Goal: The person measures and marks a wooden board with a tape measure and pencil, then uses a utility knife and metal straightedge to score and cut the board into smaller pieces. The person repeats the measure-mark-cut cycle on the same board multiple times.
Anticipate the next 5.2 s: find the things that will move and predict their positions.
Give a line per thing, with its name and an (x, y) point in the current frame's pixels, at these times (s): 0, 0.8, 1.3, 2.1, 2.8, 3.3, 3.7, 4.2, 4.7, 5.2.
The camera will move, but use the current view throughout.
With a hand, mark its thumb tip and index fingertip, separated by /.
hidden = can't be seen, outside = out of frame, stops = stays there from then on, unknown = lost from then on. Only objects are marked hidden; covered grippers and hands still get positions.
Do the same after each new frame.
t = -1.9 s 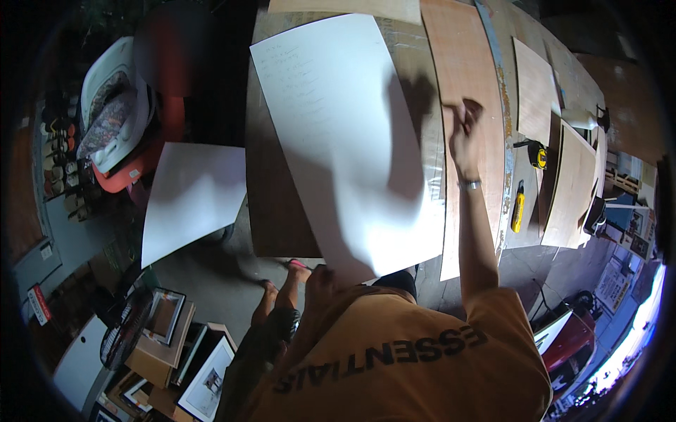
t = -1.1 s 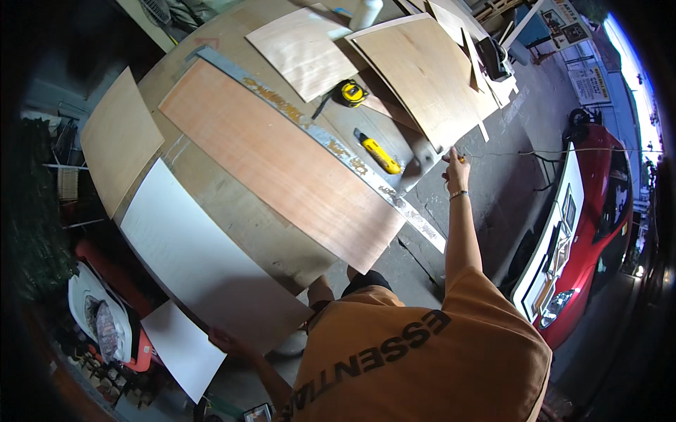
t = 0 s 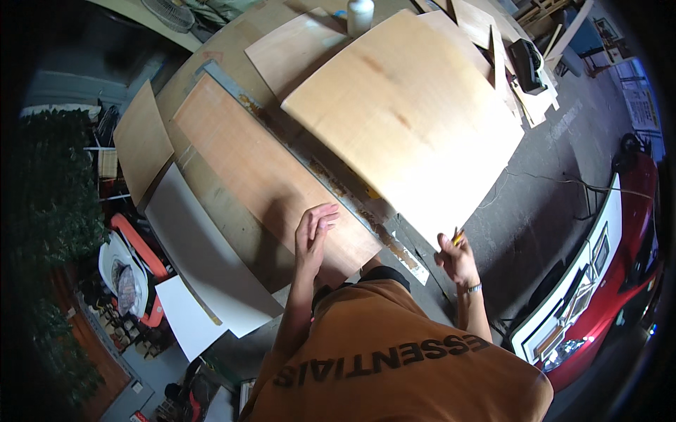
plywood board: (407, 127) (252, 223) (251, 231) (267, 236) stops
yellow and black tape measure: (335, 111) (335, 111) (341, 83) (284, 297) (324, 316) (320, 320) (307, 323) (294, 319) (316, 298) (334, 205)
yellow and black pencil: (457, 237) (400, 169) (366, 134) stops
left hand: (322, 220)/(325, 210) (257, 296)/(252, 287) (246, 293)/(246, 289) (286, 290)/(287, 284) (228, 179)/(225, 176) (226, 185)/(224, 180) (231, 188)/(229, 186) (233, 185)/(233, 185) (212, 219)/(210, 217) (248, 279)/(246, 279)
right hand: (442, 234)/(444, 234) (355, 144)/(361, 117) (337, 94)/(343, 77) (297, 302)/(297, 279) (347, 312)/(352, 315) (338, 319)/(343, 321) (342, 317)/(346, 320) (333, 313)/(339, 318) (367, 288)/(371, 290) (357, 199)/(360, 193)

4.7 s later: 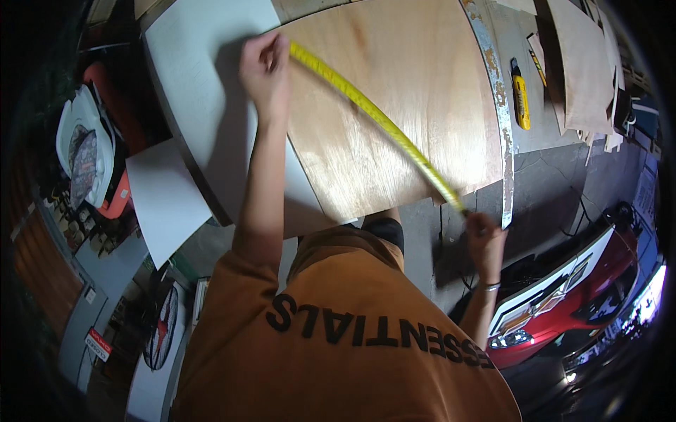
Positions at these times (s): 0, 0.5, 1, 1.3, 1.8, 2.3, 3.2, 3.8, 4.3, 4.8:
plywood board: (386, 111) (386, 111) (386, 111) (386, 111) (386, 111) (386, 111) (400, 97) outside (396, 90) (391, 87)
yellow and black tape measure: (474, 223) (511, 115) (507, 111) (500, 110) (499, 109) (424, 160) (424, 226) (233, 21) (385, 163) (317, 181)
left hand: (292, 46)/(285, 43) (297, 159)/(290, 159) (295, 165)/(285, 165) (309, 166)/(298, 166) (318, 163)/(309, 161) (391, 164)/(384, 153) (419, 195)/(434, 201) (190, 1)/outside (357, 145)/(380, 139) (289, 176)/(312, 159)
right hand: (469, 218)/(470, 221) (500, 116)/(504, 112) (498, 121)/(501, 116) (501, 116)/(504, 109) (510, 117)/(511, 113) (419, 150)/(422, 129) (389, 17)/outside (578, 47)/(561, 29) (424, 186)/(414, 186) (485, 163)/(479, 165)

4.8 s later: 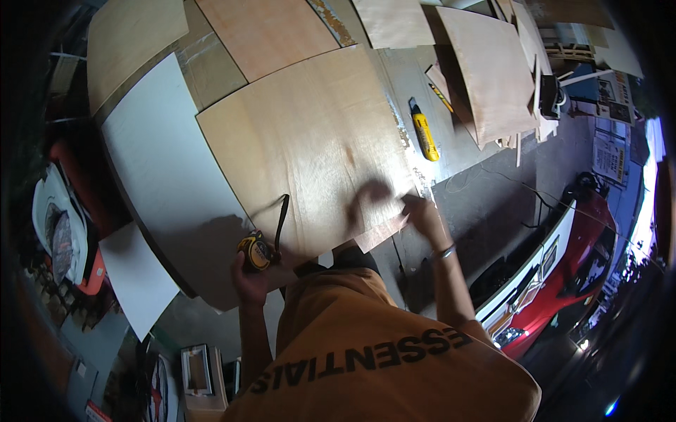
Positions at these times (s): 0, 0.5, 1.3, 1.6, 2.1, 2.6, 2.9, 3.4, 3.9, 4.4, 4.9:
yellow and black tape measure: (257, 252) (243, 244) (248, 241) (253, 246) (328, 218) (215, 208) (163, 197) (180, 184) (164, 190) stops
yellow and black pencil: (440, 97) (437, 93) (442, 212) (452, 203) (422, 175) (364, 128) (344, 126) (311, 122) (277, 120) (270, 120) (259, 127)
long worn metal straightedge: (396, 121) (396, 121) (391, 108) (398, 102) (363, 53) stops
left hand: (233, 252)/(251, 234) (228, 242)/(229, 226) (238, 239)/(232, 223) (246, 245)/(235, 236) (345, 233)/(311, 198) (231, 197)/(199, 205) (165, 182)/(138, 193) (183, 171)/(153, 183) stops
right hand: (405, 202)/(400, 205) (439, 105)/(440, 97) (429, 219)/(439, 216) (435, 210)/(447, 203) (343, 209)/(336, 202) (348, 139)/(343, 134) (420, 66)/(421, 63) (399, 61)/(401, 55) (267, 113)/(261, 106) (262, 112)/(263, 106) (254, 123)/(249, 120)

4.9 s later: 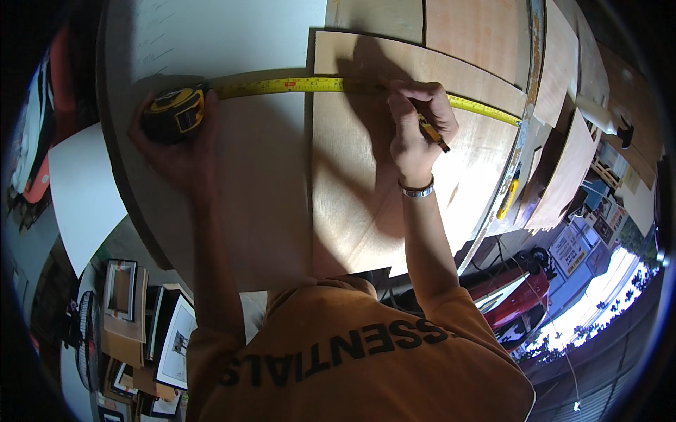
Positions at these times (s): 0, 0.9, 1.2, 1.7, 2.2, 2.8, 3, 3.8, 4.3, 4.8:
yellow and black tape measure: (174, 114) (173, 115) (171, 116) (171, 118) (172, 118) (173, 116) (174, 115) (195, 234) (199, 225) (204, 228)
yellow and black pencil: (426, 127) (454, 126) (442, 132) (429, 129) (428, 129) (429, 132) (429, 131) (420, 254) (395, 248) (395, 242)
left hand: (214, 96)/(152, 94) (212, 96)/(152, 96) (209, 96)/(149, 97) (209, 97)/(151, 98) (210, 98)/(151, 98) (213, 98)/(151, 97) (211, 97)/(150, 96) (214, 213)/(174, 219) (223, 208)/(178, 217) (229, 211)/(184, 217)
right hand: (396, 97)/(396, 90) (430, 95)/(427, 89) (414, 109)/(405, 110) (396, 106)/(382, 103) (394, 107)/(378, 99) (397, 104)/(390, 111) (397, 104)/(390, 110) (401, 241)/(403, 242) (377, 223)/(372, 220) (373, 221)/(367, 219)

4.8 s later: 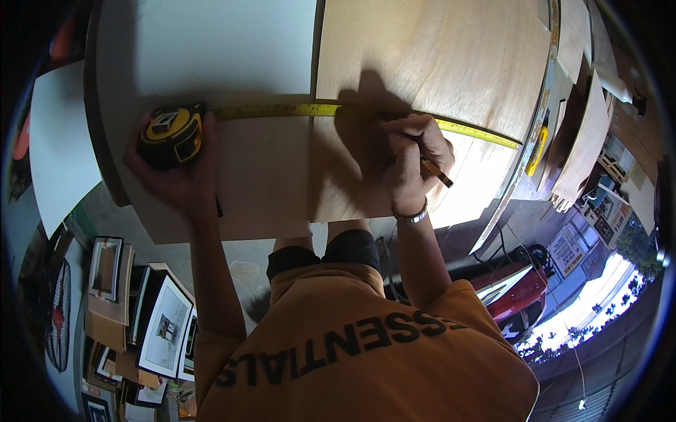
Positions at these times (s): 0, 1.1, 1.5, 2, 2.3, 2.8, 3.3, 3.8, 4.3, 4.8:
plywood board: (423, 95) (423, 95) (423, 95) (423, 95) (423, 95) (408, 78) (411, 98) (406, 92) (412, 99) (412, 99)
yellow and black tape measure: (171, 136) (170, 139) (171, 136) (171, 136) (170, 136) (164, 212) (126, 268) (81, 187) (147, 88) (169, 102)
yellow and black pencil: (428, 164) (423, 165) (423, 161) (424, 163) (420, 162) (538, 35) (539, 49) (545, 120) (535, 202) (451, 94)
left hand: (208, 118)/(148, 117) (208, 122)/(148, 119) (208, 119)/(148, 118) (208, 117)/(148, 116) (207, 119)/(149, 118) (192, 198)/(136, 200) (126, 247)/(122, 257) (96, 154)/(76, 169) (182, 65)/(130, 73) (207, 80)/(146, 90)
right hand: (398, 135)/(390, 132) (392, 138)/(383, 137) (393, 135)/(385, 135) (391, 134)/(386, 136) (390, 135)/(385, 136) (511, 29)/(526, 8) (522, 36)/(530, 32) (537, 151)/(525, 149) (547, 187)/(532, 157) (431, 75)/(434, 59)

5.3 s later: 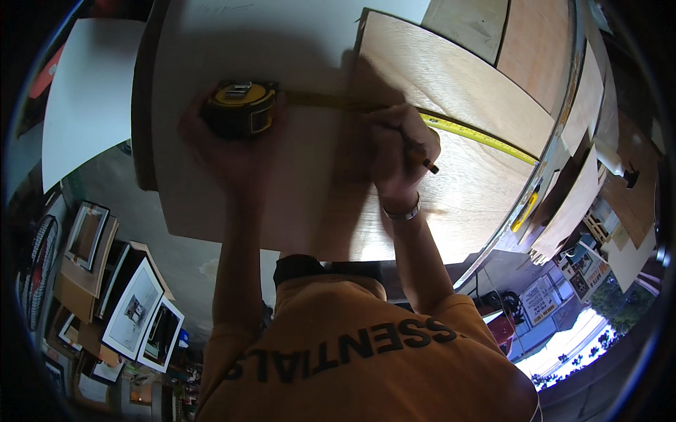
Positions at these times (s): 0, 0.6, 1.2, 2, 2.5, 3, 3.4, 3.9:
yellow and black tape measure: (240, 109) (247, 109) (247, 109) (242, 102) (251, 217) (247, 210) stops
yellow and black pencil: (418, 157) (417, 152) (417, 153) (456, 239) (396, 254) (378, 247) stops
left hand: (279, 100)/(213, 87) (285, 101)/(220, 84) (287, 101)/(223, 84) (288, 96)/(219, 79) (280, 209)/(231, 203) (277, 201)/(224, 197) stops
right hand: (383, 126)/(370, 123) (381, 121)/(371, 122) (383, 124)/(374, 127) (448, 222)/(435, 227) (375, 230)/(372, 230) (356, 223)/(348, 221) stops

